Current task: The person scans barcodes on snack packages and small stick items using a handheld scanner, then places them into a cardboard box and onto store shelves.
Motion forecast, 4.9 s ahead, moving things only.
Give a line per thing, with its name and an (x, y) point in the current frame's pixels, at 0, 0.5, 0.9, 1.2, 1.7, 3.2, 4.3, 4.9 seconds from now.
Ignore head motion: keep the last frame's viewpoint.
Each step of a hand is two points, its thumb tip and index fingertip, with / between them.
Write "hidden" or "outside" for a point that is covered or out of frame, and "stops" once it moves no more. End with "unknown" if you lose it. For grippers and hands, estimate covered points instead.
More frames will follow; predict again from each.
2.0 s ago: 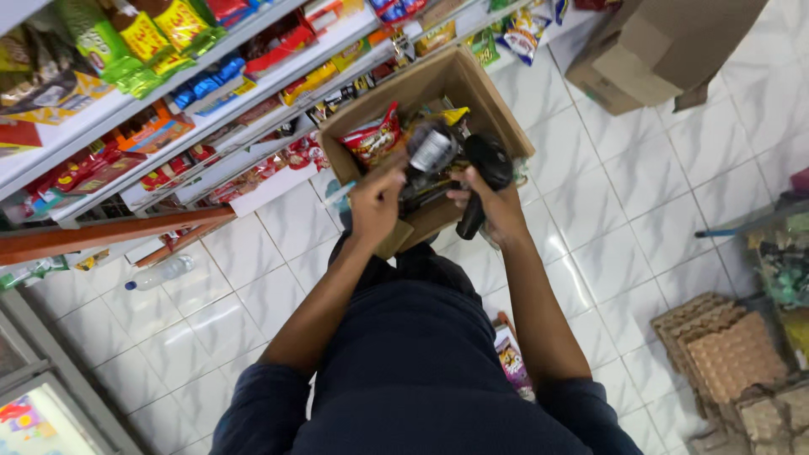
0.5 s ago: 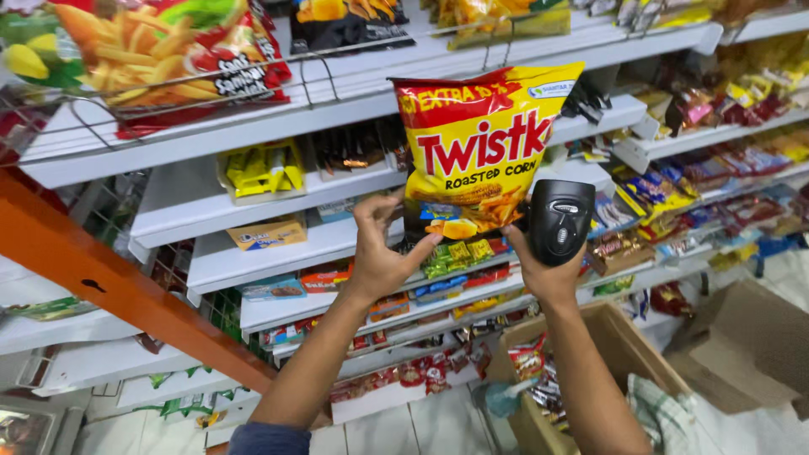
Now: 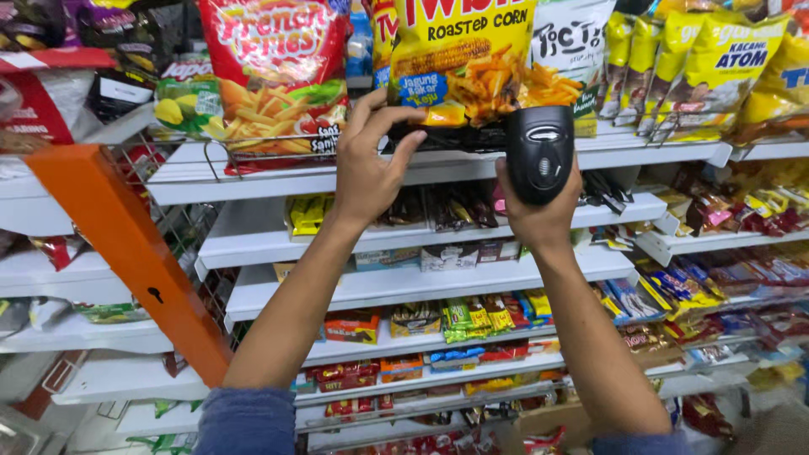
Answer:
black handheld barcode scanner: (540, 152) (464, 114) (465, 113) (465, 117) (505, 126) outside (637, 431) outside
yellow Twistko snack bag: (460, 44) (437, 50) (432, 53) (435, 54) (441, 53) hidden hidden hidden
red French Fries 2000 snack bag: (546, 442) (546, 442) (546, 442) (546, 442) (546, 442) (546, 442) (592, 421) outside
left hand: (422, 137)/(415, 117) (418, 110)/(408, 109) (446, 134)/(432, 119) (448, 151)/(424, 131) (474, 146)/(458, 106) (598, 442)/(597, 435) (594, 438)/(578, 396) outside/(643, 430)
right hand: (499, 163)/(528, 148) (449, 147)/(460, 120) (454, 148)/(462, 139) (455, 153)/(467, 135) (478, 155)/(516, 85) outside (626, 430)/(619, 423) outside

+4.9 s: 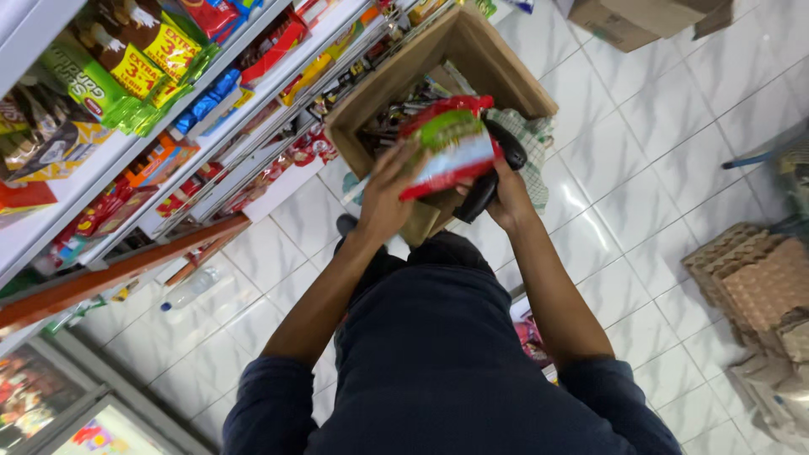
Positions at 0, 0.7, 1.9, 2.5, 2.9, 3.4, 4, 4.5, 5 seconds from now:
black handheld barcode scanner: (501, 152) (494, 161) (454, 159) (499, 168) (507, 184) (510, 160) (474, 185) (503, 175) (325, 152)
red French Fries 2000 snack bag: (447, 148) (431, 175) (433, 147) (407, 171) (428, 159) (417, 171) (440, 154) (425, 149) (303, 172)
green and white checkered cloth: (531, 152) (531, 152) (429, 137) (471, 157) (478, 162) (481, 146) (494, 145) stops
left hand: (409, 191)/(423, 157) (402, 173)/(407, 163) (425, 190)/(410, 151) (387, 178)/(372, 154) (425, 168)/(445, 172) (398, 172)/(391, 155) (430, 180)/(416, 154) (377, 207)/(392, 178) (189, 284)/(206, 281)
right hand: (499, 150)/(477, 152) (462, 198)/(465, 158) (454, 185)/(468, 155) (482, 187)/(495, 171) (480, 202)/(483, 182) (496, 183)/(510, 168) (458, 213)/(463, 206) (523, 180)/(481, 186) (317, 207)/(315, 162)

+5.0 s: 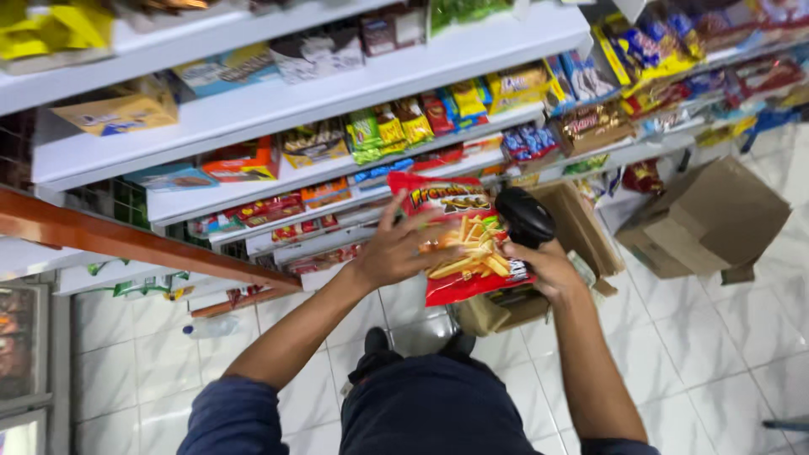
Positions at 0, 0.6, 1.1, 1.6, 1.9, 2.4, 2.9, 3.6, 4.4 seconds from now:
black handheld barcode scanner: (523, 216) (444, 138) (363, 143) outside outside outside outside outside outside
red French Fries 2000 snack bag: (461, 238) (303, 108) (206, 29) outside outside hidden hidden hidden hidden
left hand: (436, 253)/(461, 250) (287, 186)/(256, 121) (220, 154)/(168, 76) outside outside outside outside outside outside
right hand: (504, 248)/(507, 223) (387, 167)/(409, 139) (320, 135)/(337, 100) outside outside outside unknown

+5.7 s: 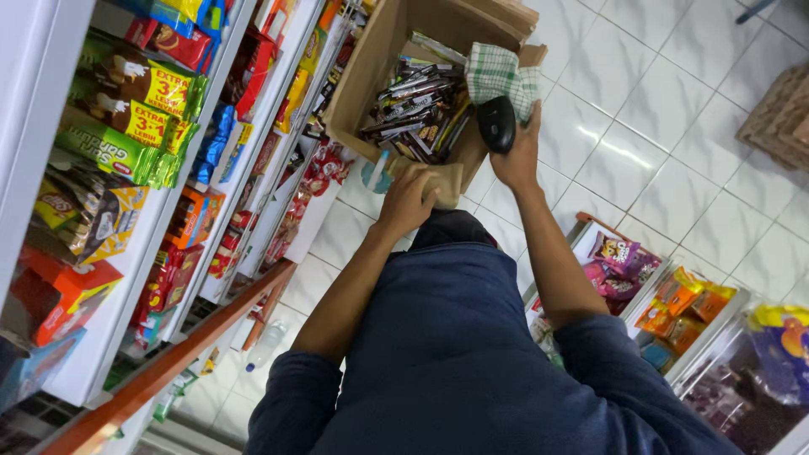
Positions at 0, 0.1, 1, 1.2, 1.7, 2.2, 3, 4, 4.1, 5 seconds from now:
black handheld barcode scanner: (497, 124) (500, 116) (505, 106) (484, 110) (526, 101) (493, 113) (415, 121) (396, 112) stops
green and white checkered cloth: (499, 76) (506, 73) (427, 110) (435, 114) (468, 108) (468, 107) (473, 113) stops
tan cloth: (440, 185) (440, 185) (440, 185) (440, 185) (440, 185) (440, 185) (440, 185) (448, 135) (430, 136) (329, 133)
left hand: (437, 191)/(435, 175) (438, 188)/(436, 172) (416, 126)/(414, 120) (420, 126)/(425, 112) (448, 116)/(441, 105) (429, 146)/(428, 134) (404, 148)/(403, 136) (413, 144)/(406, 120) (415, 142)/(419, 124) (319, 160)/(317, 133)
right hand: (495, 140)/(503, 112) (497, 136)/(495, 122) (477, 126)/(482, 113) (462, 136)/(460, 124) (523, 137)/(533, 122) (485, 146)/(498, 128) (418, 142)/(434, 127) (434, 151)/(436, 130) (425, 146)/(429, 131) (332, 160)/(319, 116)

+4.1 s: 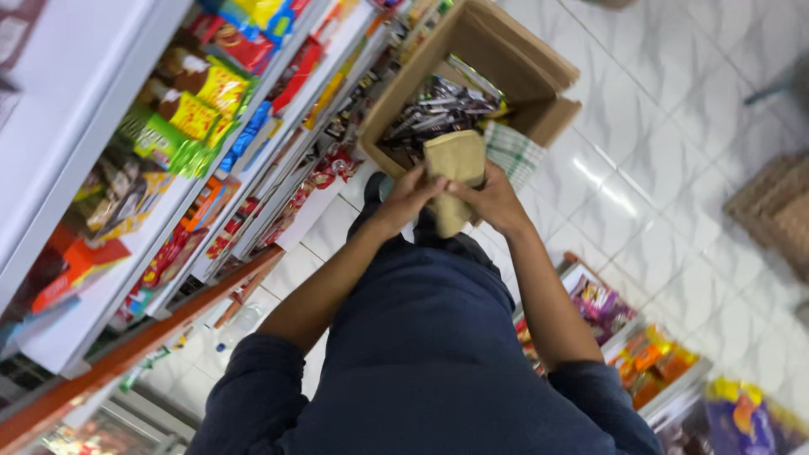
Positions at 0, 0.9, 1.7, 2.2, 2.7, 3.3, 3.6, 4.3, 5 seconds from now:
green and white checkered cloth: (513, 154) (513, 154) (513, 154) (513, 154) (513, 154) (512, 154) (490, 159) (469, 152) (458, 157)
tan cloth: (454, 174) (369, 155) (419, 199) (406, 203) (372, 160) (340, 127) stops
left hand: (442, 180)/(448, 162) (354, 185)/(354, 157) (412, 201)/(399, 178) (398, 201)/(382, 177) (315, 164)/(314, 156) (414, 163)/(412, 159) (466, 181)/(461, 155) (425, 118)/(420, 109) (423, 132)/(431, 116)
right hand: (450, 185)/(455, 170) (365, 187)/(362, 143) (426, 197)/(412, 187) (400, 211)/(400, 177) (393, 157)/(396, 144) (448, 167)/(459, 142) (484, 170)/(488, 149) (479, 111)/(496, 105) (461, 126)/(475, 125)

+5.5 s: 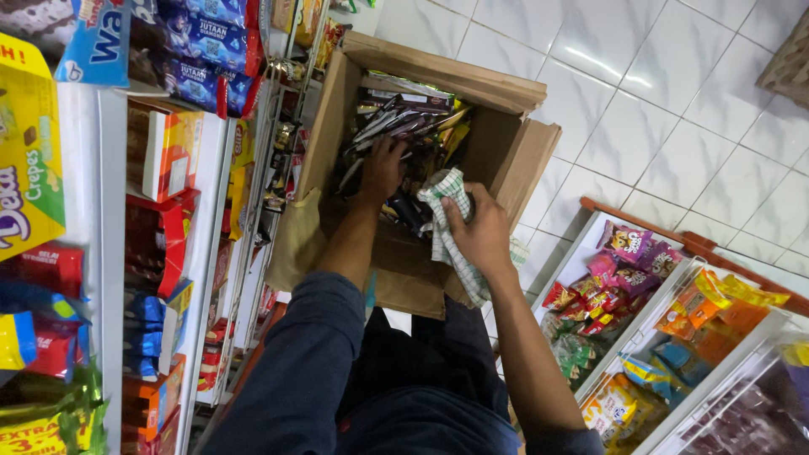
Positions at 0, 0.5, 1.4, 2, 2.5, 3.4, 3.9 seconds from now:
green and white checkered cloth: (450, 225) (455, 228) (455, 234) (461, 246) (485, 309) (499, 410) (483, 427)
bunch of dark snack stick packets: (394, 129) (394, 129) (396, 155) (393, 173) (394, 206) (414, 281) (425, 259)
left hand: (400, 168)/(403, 144) (413, 152)/(411, 135) (416, 162)/(410, 145) (407, 168)/(400, 153) (396, 159)/(401, 174) (414, 266)/(415, 241) (439, 271)/(440, 256)
right hand: (445, 198)/(458, 188) (449, 200)/(460, 191) (449, 202)/(462, 195) (460, 205)/(468, 199) (504, 254)/(502, 245) (475, 332)/(483, 294) (469, 333)/(463, 298)

